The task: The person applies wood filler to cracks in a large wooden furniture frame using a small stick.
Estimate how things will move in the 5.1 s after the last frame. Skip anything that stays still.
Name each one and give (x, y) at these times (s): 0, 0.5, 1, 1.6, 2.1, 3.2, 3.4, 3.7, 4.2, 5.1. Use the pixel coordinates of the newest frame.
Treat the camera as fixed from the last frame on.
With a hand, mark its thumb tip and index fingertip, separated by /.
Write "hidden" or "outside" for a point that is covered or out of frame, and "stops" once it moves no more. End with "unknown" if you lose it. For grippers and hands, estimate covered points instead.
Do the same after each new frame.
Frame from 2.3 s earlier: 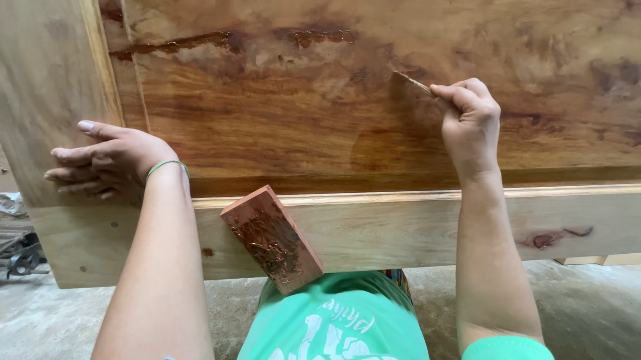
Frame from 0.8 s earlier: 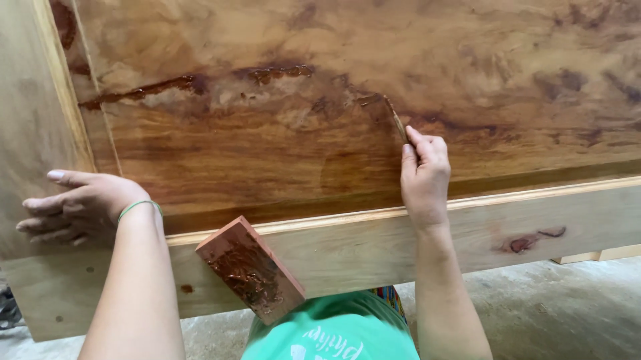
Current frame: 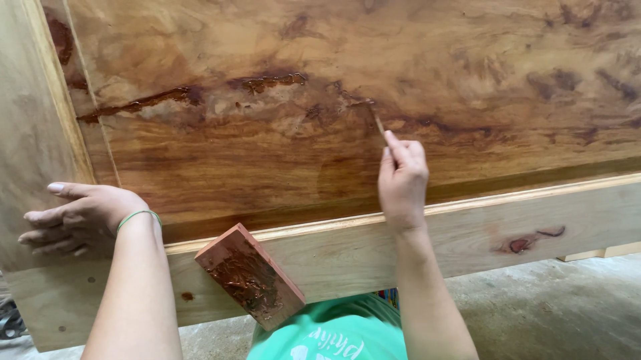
small wooden applicator stick: (380, 124) (375, 120) (391, 128) (454, 143) (429, 140) (421, 144) (441, 138) (421, 140) (435, 140) (443, 136)
left hand: (55, 188)/(22, 221) (57, 188)/(20, 221) (49, 185)/(14, 219) (38, 183)/(11, 218) (27, 189)/(11, 218) (32, 188)/(19, 218) stops
right hand: (383, 150)/(384, 131) (387, 141)/(386, 123) (402, 153)/(402, 135) (456, 164)/(465, 148) (432, 163)/(438, 145) (430, 165)/(436, 145) (443, 161)/(446, 141) (430, 164)/(432, 143) (438, 163)/(442, 145) (440, 159)/(446, 139)

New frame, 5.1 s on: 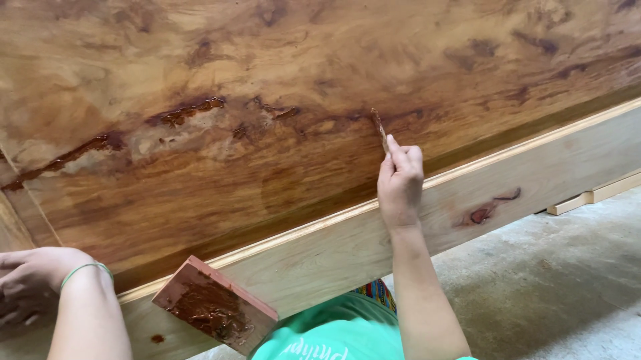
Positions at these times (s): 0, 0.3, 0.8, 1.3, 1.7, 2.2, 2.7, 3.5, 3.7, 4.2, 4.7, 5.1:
small wooden applicator stick: (382, 132) (383, 136) (314, 170) (347, 162) (342, 157) (348, 153) (337, 157) (352, 149) (349, 147) (349, 144) (335, 152) (334, 157)
right hand: (385, 155)/(385, 134) (384, 158)/(384, 137) (336, 185)/(328, 165) (353, 179)/(357, 160) (348, 181)/(349, 164) (352, 178)/(352, 162) (348, 179)/(349, 161) (353, 173)/(353, 156) (352, 169)/(355, 151) (356, 169)/(358, 151) (346, 172)/(345, 155) (333, 176)/(332, 160)

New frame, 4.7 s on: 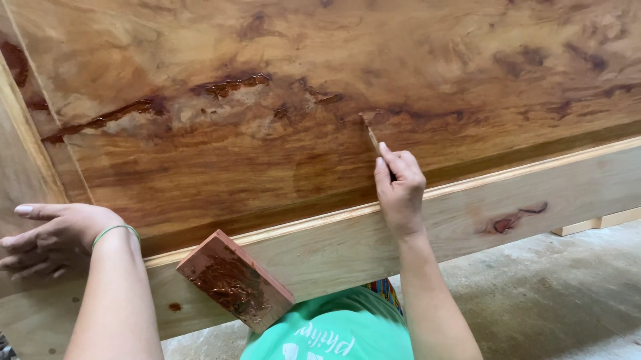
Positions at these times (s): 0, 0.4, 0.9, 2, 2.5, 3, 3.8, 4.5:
small wooden applicator stick: (373, 138) (373, 143) (344, 140) (284, 120) (292, 96) (291, 98) (298, 99) (288, 96)
left hand: (21, 211)/(0, 245) (32, 208)/(6, 247) (33, 210)/(6, 247) (33, 207)/(8, 246) (33, 207)/(5, 246) (36, 207)/(10, 246) stops
right hand: (381, 160)/(383, 142) (369, 162)/(371, 145) (349, 165)/(353, 144) (296, 141)/(294, 126) (309, 114)/(306, 101) (309, 114)/(304, 104) (317, 120)/(315, 107) (306, 116)/(301, 103)

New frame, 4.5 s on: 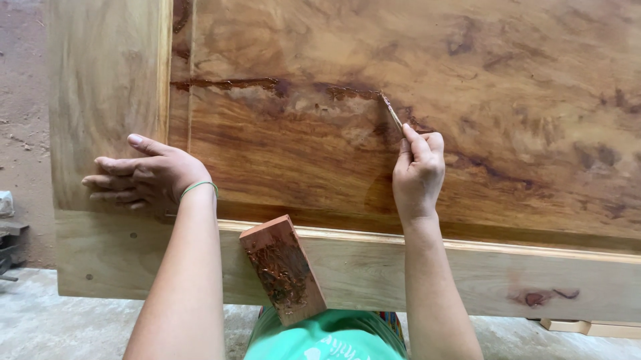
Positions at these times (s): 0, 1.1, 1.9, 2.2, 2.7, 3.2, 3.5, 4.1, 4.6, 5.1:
small wooden applicator stick: (395, 117) (397, 118) (387, 118) (394, 119) (378, 124) (369, 121) (384, 118) (360, 121) (322, 168) (314, 278)
right hand: (404, 140)/(405, 127) (405, 142)/(404, 129) (398, 142)/(398, 129) (405, 144)/(400, 130) (388, 148)/(387, 134) (381, 142)/(381, 129) (394, 140)/(394, 126) (372, 143)/(370, 129) (348, 176)/(343, 164) (350, 291)/(334, 276)

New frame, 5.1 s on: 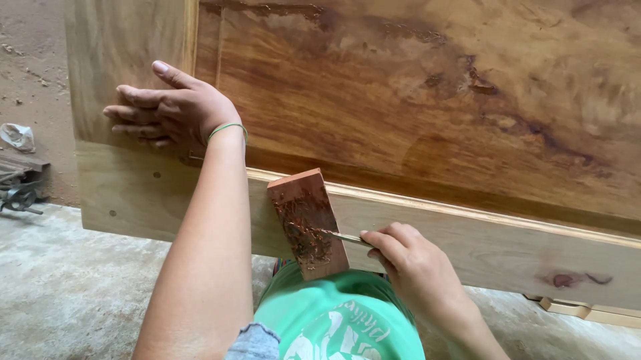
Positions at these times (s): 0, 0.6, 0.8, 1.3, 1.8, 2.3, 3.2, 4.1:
small wooden applicator stick: (343, 237) (335, 218) (332, 226) (338, 243) (336, 241) (330, 230) (326, 192) (329, 21)
wood block palette with brown filler: (307, 225) (307, 225) (307, 225) (307, 225) (307, 225) (298, 219) (285, 204) (285, 204)
right hand: (380, 255)/(366, 237) (371, 228)/(349, 214) (362, 237)/(346, 221) (373, 259)/(360, 241) (365, 255)/(354, 238) (353, 244)/(348, 228) (348, 199)/(343, 192) (357, 40)/(347, 26)

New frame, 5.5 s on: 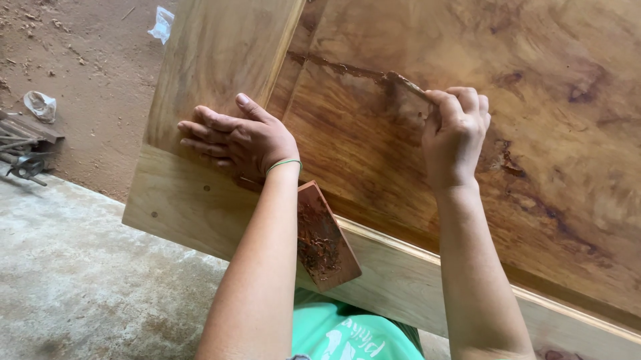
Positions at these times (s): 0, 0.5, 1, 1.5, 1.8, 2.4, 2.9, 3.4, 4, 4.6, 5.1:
small wooden applicator stick: (415, 89) (397, 104) (401, 106) (404, 146) (387, 243) (322, 309) (317, 293) (348, 257) (393, 130) (402, 119) (404, 118)
wood block palette with brown filler: (320, 236) (320, 236) (320, 236) (320, 236) (320, 236) (314, 250) (320, 248) (326, 252) stops
left hand: (240, 94)/(190, 108) (241, 95)/(193, 108) (242, 96)/(194, 109) (243, 95)/(195, 107) (260, 104)/(212, 109) (263, 246)/(267, 214) (259, 254)/(262, 217) (219, 87)/(202, 57) outside outside outside
right hand: (435, 107)/(429, 97) (401, 135)/(405, 121) (407, 131)/(410, 118) (414, 167)/(409, 153) (397, 270)/(394, 255) (317, 329)/(329, 312) (317, 317)/(325, 303) (349, 292)/(351, 271) (385, 153)/(401, 134) (395, 139)/(408, 124) (398, 138)/(408, 120)

